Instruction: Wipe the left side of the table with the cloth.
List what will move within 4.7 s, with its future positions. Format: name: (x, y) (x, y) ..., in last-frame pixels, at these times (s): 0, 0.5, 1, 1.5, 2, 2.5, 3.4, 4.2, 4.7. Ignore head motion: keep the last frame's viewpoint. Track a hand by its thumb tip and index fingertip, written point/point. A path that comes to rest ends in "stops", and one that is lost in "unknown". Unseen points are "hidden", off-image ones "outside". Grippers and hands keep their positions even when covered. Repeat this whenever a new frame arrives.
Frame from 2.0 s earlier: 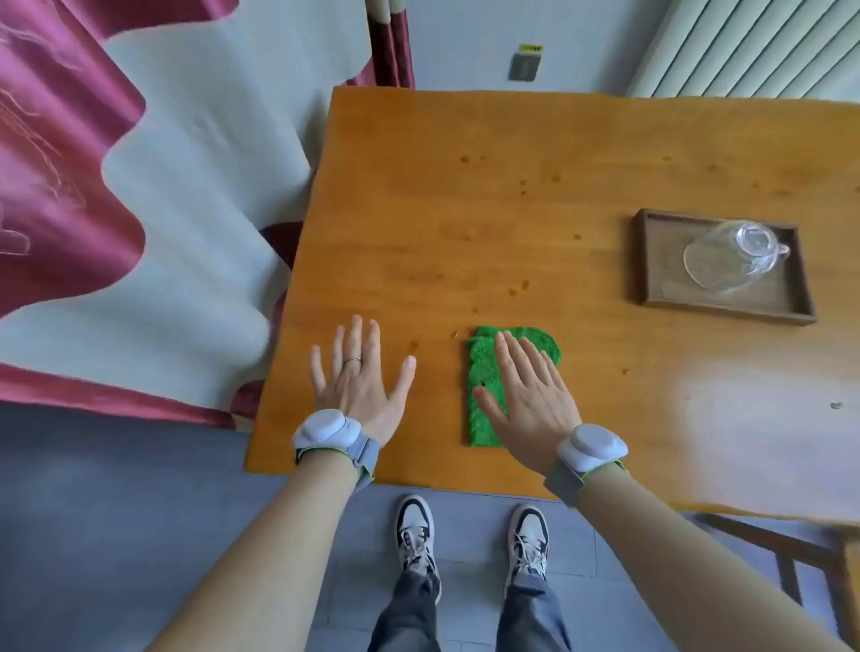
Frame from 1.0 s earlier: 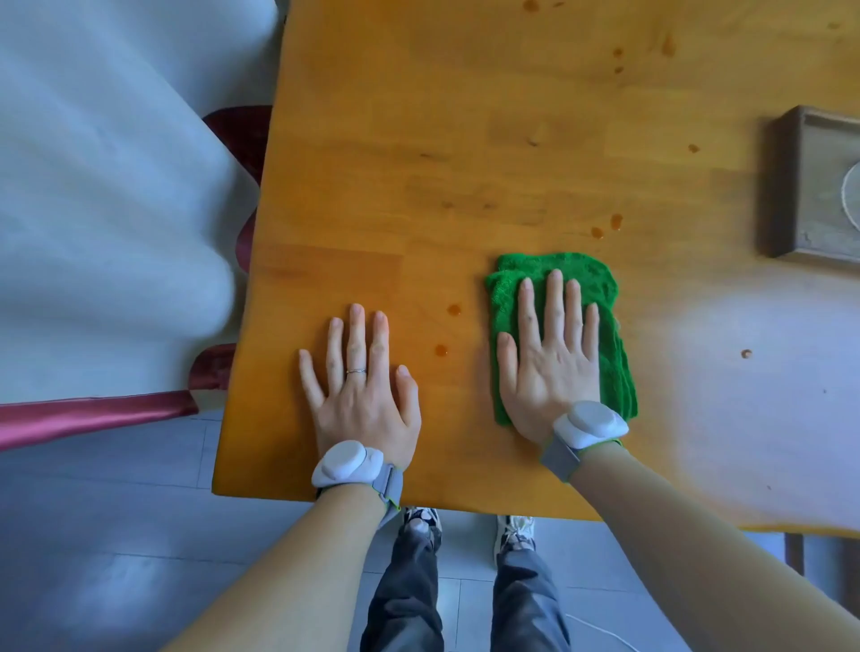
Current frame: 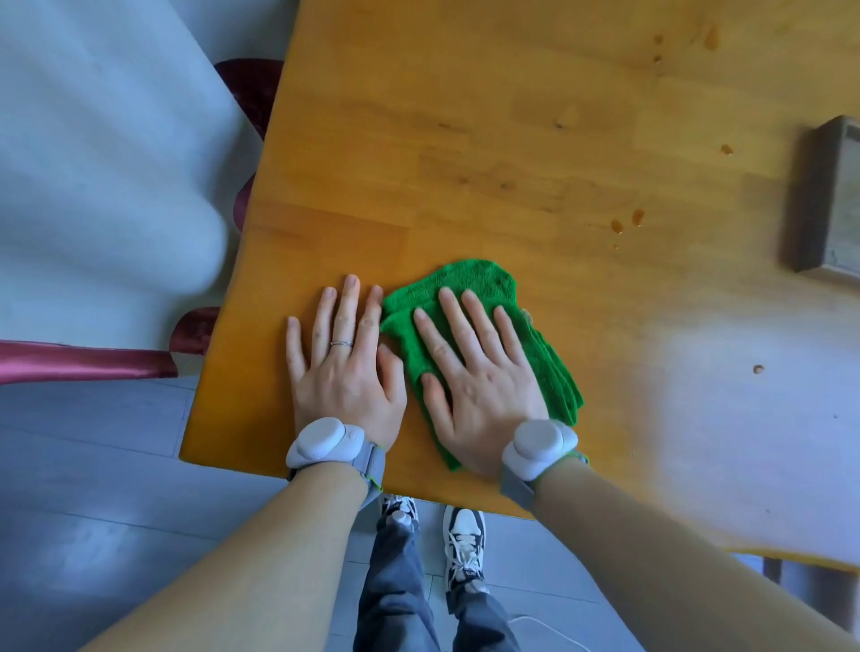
green cloth: (478, 358) (487, 353) (492, 313) (509, 384) (511, 294) (529, 326) (559, 286) (564, 298) (587, 209)
left hand: (376, 346)/(367, 290) (380, 345)/(370, 290) (380, 346)/(368, 289) (379, 345)/(369, 287) (379, 347)/(369, 289) (380, 345)/(368, 290) (447, 216)/(433, 225) stops
right hand: (429, 373)/(426, 310) (437, 364)/(444, 302) (446, 326)/(443, 265) (459, 404)/(457, 337) (462, 305)/(464, 247) (482, 334)/(480, 273) (514, 285)/(520, 228) (517, 290)/(537, 232) (540, 202)/(563, 150)

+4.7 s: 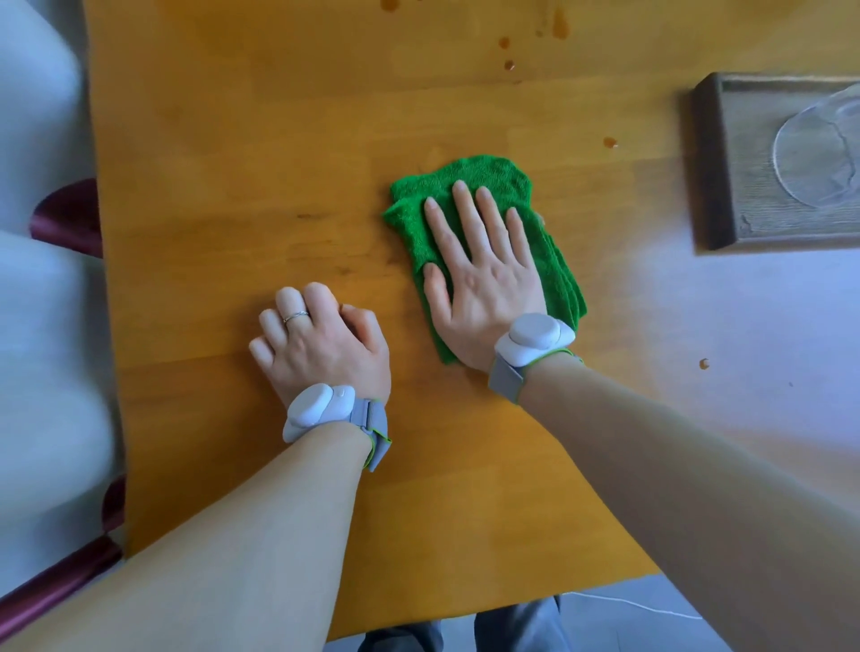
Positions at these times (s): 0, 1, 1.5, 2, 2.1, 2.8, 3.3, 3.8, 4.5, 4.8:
green cloth: (484, 255) (495, 270) (504, 273) (525, 361) (526, 364) (555, 337) (561, 240) (577, 353) (592, 176) (590, 131)
left hand: (338, 314)/(330, 326) (340, 316)/(331, 328) (337, 317)/(328, 328) (338, 315)/(327, 328) (339, 314)/(330, 328) (339, 315)/(328, 328) (337, 314)/(326, 327) (340, 304)/(334, 321) (371, 205)/(367, 221) (394, 174)/(387, 187)
right hand: (433, 264)/(439, 200) (443, 279)/(451, 214) (457, 287)/(452, 222) (471, 371)/(477, 306) (476, 375)/(478, 309) (504, 348)/(512, 280) (513, 250)/(517, 185) (527, 362)/(529, 294) (546, 181)/(554, 118) (545, 136)/(554, 72)

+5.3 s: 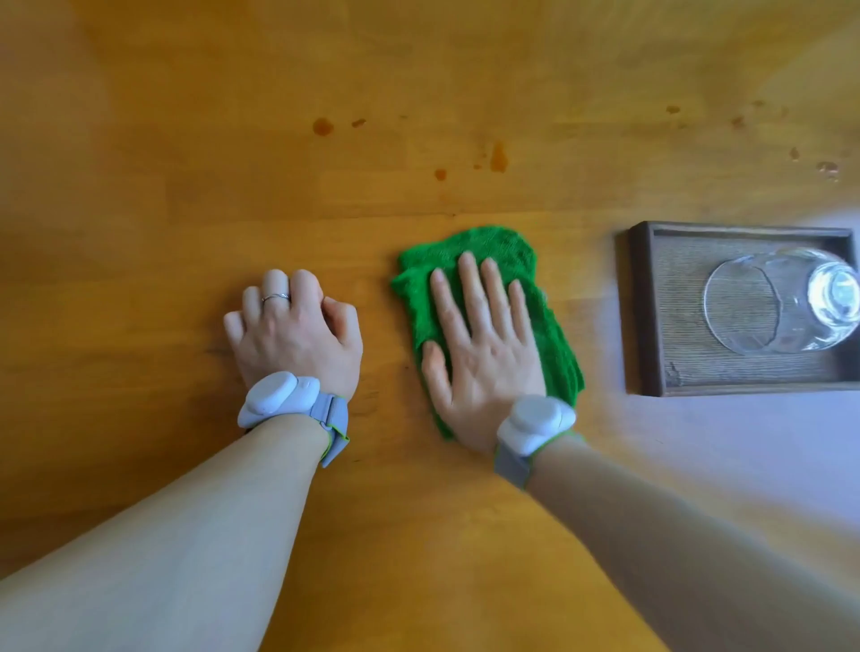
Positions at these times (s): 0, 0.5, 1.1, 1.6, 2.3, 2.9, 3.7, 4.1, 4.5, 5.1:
green cloth: (488, 328) (456, 248) (451, 301) (441, 214) (460, 205) (480, 282) (503, 290) (512, 190) (525, 292) (538, 269)
right hand: (432, 340)/(445, 269) (407, 260)/(406, 192) (400, 312)/(405, 243) (388, 219)/(393, 154) (411, 210)/(410, 148) (434, 294)/(430, 228) (454, 303)/(456, 236) (463, 193)/(475, 132) (476, 302)/(484, 237) (489, 276)/(503, 212)

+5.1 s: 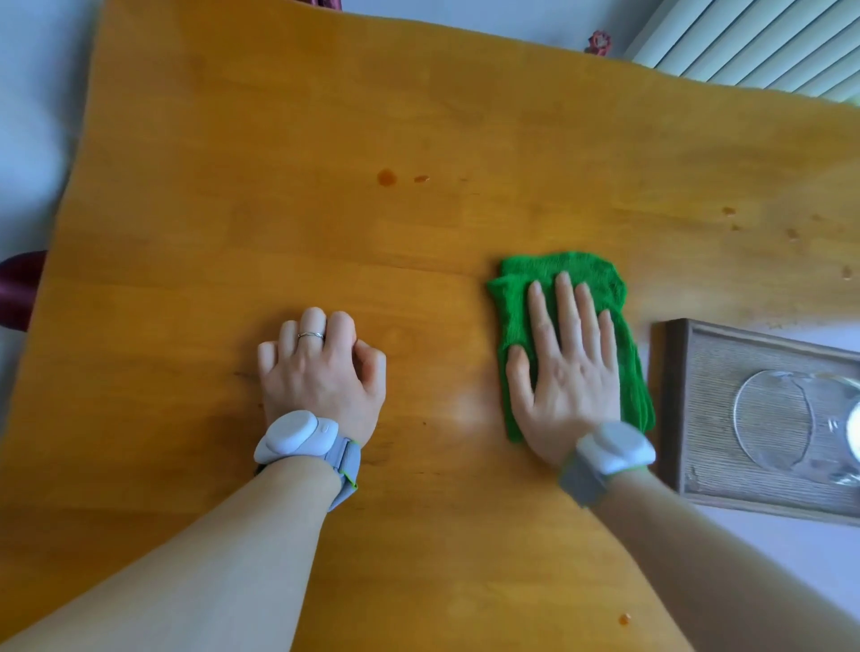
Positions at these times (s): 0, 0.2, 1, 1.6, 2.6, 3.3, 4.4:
green cloth: (570, 345) (569, 360) (493, 332) (454, 280) (450, 286) (430, 178) (398, 145)
left hand: (350, 344)/(340, 357) (350, 342)/(340, 355) (350, 344)/(342, 355) (350, 342)/(343, 355) (351, 344)/(343, 356) (290, 223)/(283, 230) (293, 223)/(285, 232)
right hand: (520, 344)/(543, 283) (517, 361)/(533, 297) (436, 343)/(449, 275) (404, 289)/(412, 224) (401, 296)/(402, 231) (382, 182)/(384, 123) (351, 157)/(346, 98)

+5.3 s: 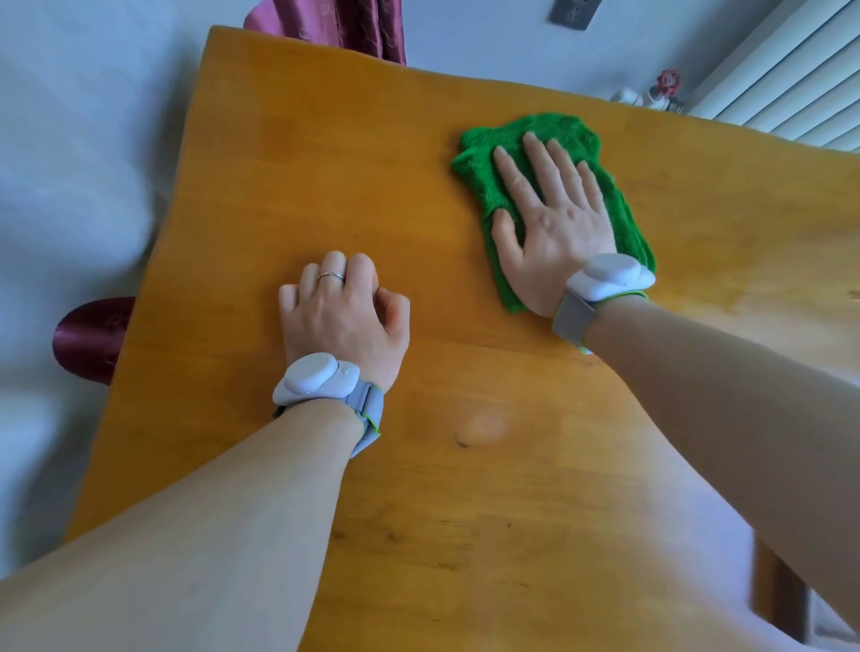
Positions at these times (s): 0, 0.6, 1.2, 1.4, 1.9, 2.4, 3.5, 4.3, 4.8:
green cloth: (551, 210) (561, 290) (520, 346) (516, 338) (503, 289) (457, 354) (485, 414) (530, 446) (566, 543)
left hand: (373, 291)/(365, 301) (371, 291)/(364, 301) (373, 291)/(364, 301) (372, 290)/(362, 299) (372, 292)/(364, 300) (203, 222)/(230, 239) (306, 498)/(286, 429) stops
right hand: (502, 208)/(506, 148) (508, 298)/(513, 230) (463, 350)/(480, 281) (460, 346)/(469, 274) (448, 288)/(471, 224) (393, 341)/(429, 279) (431, 417)/(444, 346) (476, 448)/(490, 375) (507, 546)/(515, 464)

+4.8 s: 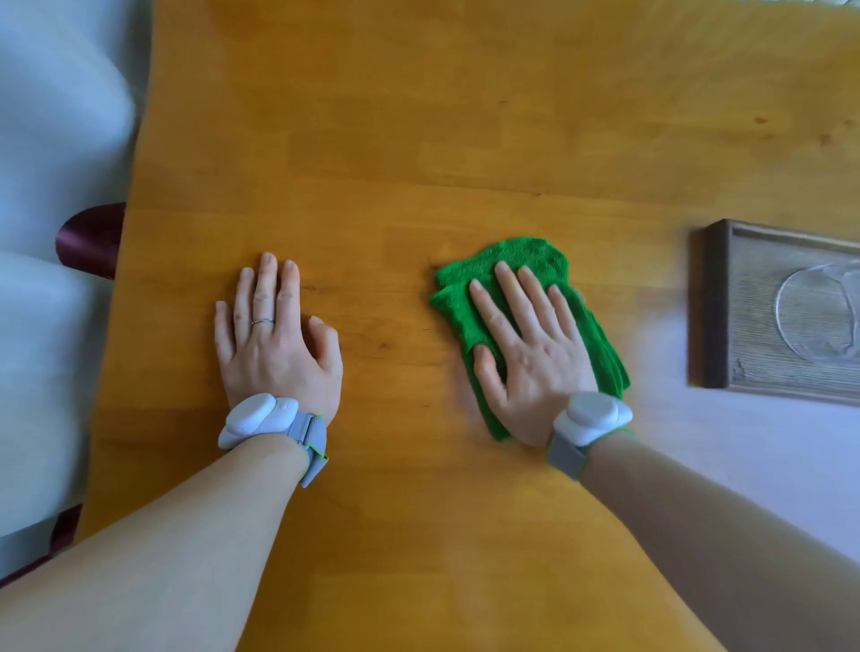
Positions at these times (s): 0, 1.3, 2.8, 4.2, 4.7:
green cloth: (528, 335) (560, 419) (634, 400) (660, 566) (784, 538)
left hand: (305, 319)/(280, 264) (317, 326)/(288, 274) (490, 401)/(465, 340) (590, 481)/(579, 417) (591, 488)/(573, 427)
right hand: (480, 346)/(481, 281) (506, 417)/(524, 352) (586, 389)/(607, 332) (603, 559)/(616, 492) (737, 519)/(759, 461)

